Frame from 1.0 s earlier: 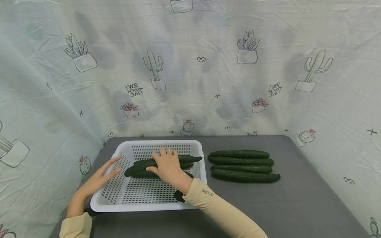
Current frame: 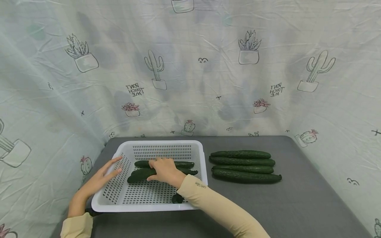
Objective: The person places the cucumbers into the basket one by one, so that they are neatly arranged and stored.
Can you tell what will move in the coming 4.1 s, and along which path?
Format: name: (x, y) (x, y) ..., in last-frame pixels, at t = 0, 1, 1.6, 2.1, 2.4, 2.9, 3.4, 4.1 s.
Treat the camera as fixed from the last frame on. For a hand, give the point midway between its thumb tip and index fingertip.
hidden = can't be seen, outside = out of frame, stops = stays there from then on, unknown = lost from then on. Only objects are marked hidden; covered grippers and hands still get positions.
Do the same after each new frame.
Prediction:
right hand: (146, 176) (152, 180) (155, 179) (156, 174) (156, 169) (172, 162) (197, 156) (216, 166)

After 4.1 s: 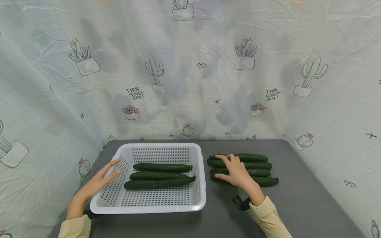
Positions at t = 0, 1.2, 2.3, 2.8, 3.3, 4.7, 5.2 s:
large dark green cucumber: (244, 180) (244, 179) (243, 177) (243, 173) (245, 170) (232, 160) (214, 164)
right hand: (214, 168) (236, 182) (235, 179) (234, 175) (235, 173) (219, 162) (201, 166)

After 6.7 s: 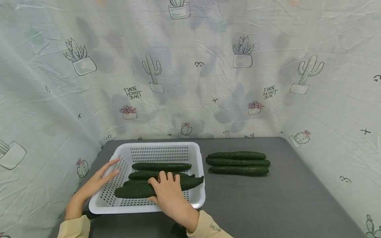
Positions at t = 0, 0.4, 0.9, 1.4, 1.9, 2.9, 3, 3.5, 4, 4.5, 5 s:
large dark green cucumber: (159, 188) (157, 190) (155, 191) (157, 192) (158, 195) (155, 196) stops
right hand: (145, 193) (142, 194) (140, 194) (142, 195) (143, 199) (141, 199) (142, 199) (143, 196) (143, 190) (156, 183) (173, 180)

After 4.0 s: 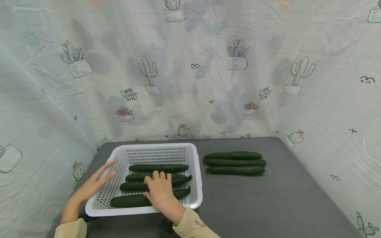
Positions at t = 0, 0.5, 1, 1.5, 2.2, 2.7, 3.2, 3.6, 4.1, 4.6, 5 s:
dark green cucumber: (235, 171) (235, 171) (235, 171) (235, 171) (235, 171) (235, 171) (235, 170) (235, 170) (235, 169) (234, 163) (236, 158)
right hand: (140, 191) (154, 184) (171, 181) (173, 177) (203, 160) (220, 163) (232, 172) (236, 172) (235, 171) (234, 165) (234, 161)

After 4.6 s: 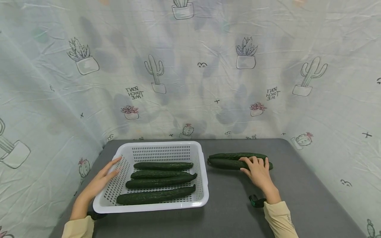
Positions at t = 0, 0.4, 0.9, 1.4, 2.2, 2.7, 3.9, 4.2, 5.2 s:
dark green cucumber: (239, 165) (242, 159) (244, 161) (239, 164) (219, 165) (203, 167) (170, 177) (166, 182) (162, 185)
right hand: (240, 166) (240, 162) (240, 163) (234, 166) (218, 169) (203, 171) (168, 182) (164, 184) (160, 188)

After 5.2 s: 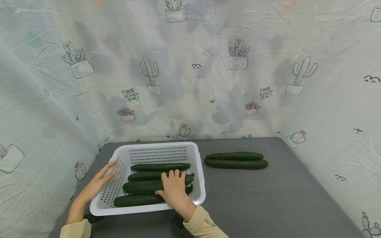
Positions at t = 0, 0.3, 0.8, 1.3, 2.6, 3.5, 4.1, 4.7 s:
right hand: (157, 188) (156, 190) (157, 192) (157, 189) (173, 178) (201, 165) (218, 163) (229, 165)

